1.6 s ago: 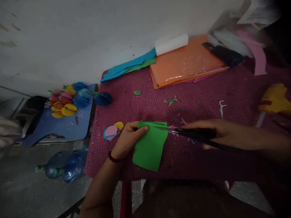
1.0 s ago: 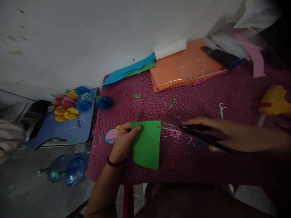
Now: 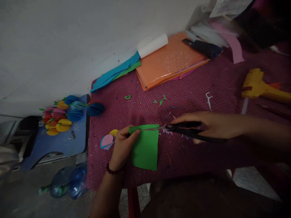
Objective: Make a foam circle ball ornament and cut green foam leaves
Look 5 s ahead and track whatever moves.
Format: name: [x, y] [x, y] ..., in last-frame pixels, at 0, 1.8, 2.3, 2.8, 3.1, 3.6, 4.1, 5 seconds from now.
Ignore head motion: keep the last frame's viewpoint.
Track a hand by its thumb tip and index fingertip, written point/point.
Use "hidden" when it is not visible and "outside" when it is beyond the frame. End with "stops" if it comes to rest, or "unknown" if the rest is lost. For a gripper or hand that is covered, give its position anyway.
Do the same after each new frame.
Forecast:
green foam sheet: [145, 147] [150, 151] [150, 152] [152, 155] [155, 156] [157, 145] [139, 138] [142, 138]
black-handled scissors: [177, 129] hidden [175, 130] [173, 131] [171, 132] [176, 125] [182, 115] [177, 123]
left hand: [140, 131]/[139, 134] [147, 132]/[149, 135] [147, 132]/[149, 136] [150, 135]/[152, 135] [154, 136]/[156, 137] [156, 139]/[158, 139] [137, 132]/[137, 131] [142, 135]/[142, 137]

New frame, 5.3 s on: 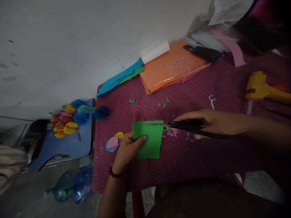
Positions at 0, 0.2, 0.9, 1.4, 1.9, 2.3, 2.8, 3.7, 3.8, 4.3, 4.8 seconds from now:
green foam sheet: [147, 140] [148, 140] [151, 145] [157, 150] [156, 152] [157, 154] [159, 157] [152, 152] [154, 154] [160, 158] [161, 156]
black-handled scissors: [182, 126] [182, 126] [181, 126] [180, 128] [180, 128] [179, 130] [179, 130] [180, 130] [180, 130] [179, 133] [176, 132]
left hand: [148, 137]/[147, 139] [148, 137]/[148, 138] [150, 138]/[150, 138] [156, 140]/[157, 143] [157, 142]/[158, 142] [156, 142]/[159, 141] [160, 146]/[162, 146] [151, 141]/[153, 141] [153, 143]/[155, 143] [163, 149]/[165, 149] [163, 147]/[165, 146]

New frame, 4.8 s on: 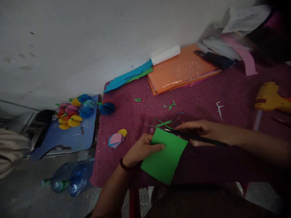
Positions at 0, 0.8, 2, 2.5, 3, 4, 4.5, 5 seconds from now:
green foam sheet: [164, 156] [145, 142] [149, 144] [150, 147] [153, 145] [159, 150] [156, 148] [148, 143]
black-handled scissors: [182, 134] [185, 129] [183, 130] [184, 131] [183, 132] [183, 134] [186, 128] [188, 130]
left hand: [168, 147]/[169, 147] [145, 134]/[144, 134] [149, 136]/[148, 137] [150, 137]/[150, 137] [154, 137]/[153, 138] [161, 141]/[161, 141] [158, 141]/[157, 140] [146, 135]/[145, 134]
right hand: [190, 146]/[173, 134] [199, 145]/[177, 127] [197, 144]/[177, 129] [197, 146]/[177, 131] unknown

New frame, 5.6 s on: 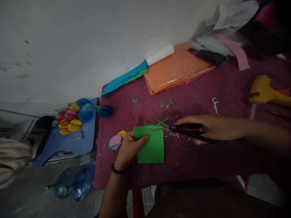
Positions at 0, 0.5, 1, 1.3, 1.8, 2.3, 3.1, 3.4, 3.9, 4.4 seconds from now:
green foam sheet: [150, 145] [151, 145] [151, 144] [154, 147] [159, 151] [151, 152] [168, 84] stops
black-handled scissors: [181, 129] [181, 129] [181, 131] [181, 132] [181, 133] [184, 123] [190, 103] [192, 101] stops
left hand: [150, 136]/[149, 135] [150, 136]/[150, 135] [151, 136]/[150, 137] [154, 139]/[155, 139] [160, 141]/[161, 141] [149, 143]/[149, 142] [147, 92]/[146, 88] [161, 129]/[162, 129] [167, 123]/[167, 126] [169, 117]/[165, 120]
right hand: [194, 143]/[174, 129] [194, 144]/[174, 129] [195, 142]/[175, 130] [194, 144]/[174, 132] [191, 145]/[173, 132] [189, 132]/[176, 124] [196, 106]/[188, 101] [191, 113]/[186, 111] [191, 114]/[186, 115] [172, 128]/[172, 128]

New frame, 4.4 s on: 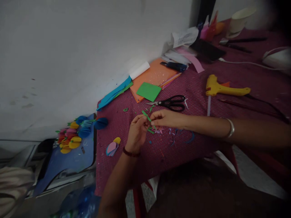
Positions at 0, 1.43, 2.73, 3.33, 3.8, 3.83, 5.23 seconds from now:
black-handled scissors: [165, 104] hidden [146, 125] [172, 110] stops
thin green foam strip: [147, 116] [128, 118] [131, 122] [136, 126] [140, 129] [140, 128] [147, 137]
left hand: [147, 117]/[146, 121] [126, 126]/[129, 127] [130, 126]/[133, 124] [134, 133]/[137, 126] [139, 133]/[140, 127] [140, 133]/[140, 126] [145, 133]/[146, 137]

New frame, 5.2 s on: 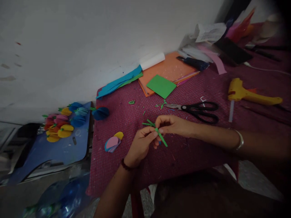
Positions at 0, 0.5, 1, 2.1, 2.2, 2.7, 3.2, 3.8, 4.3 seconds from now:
thin green foam strip: [161, 137] [161, 140] [163, 140] [162, 139] [162, 139] [157, 135] [157, 128] stops
left hand: [159, 131]/[158, 136] [160, 133]/[159, 139] [161, 135]/[160, 142] [162, 136]/[160, 141] [161, 135]/[160, 141] [154, 130]/[155, 135] [159, 131]/[160, 128] [160, 132]/[160, 130] [157, 129]/[155, 133]
right hand: [158, 133]/[158, 130] [158, 135]/[160, 132] [162, 134]/[161, 133] [161, 136]/[160, 134] [161, 135]/[160, 134] [158, 137]/[160, 136] stops

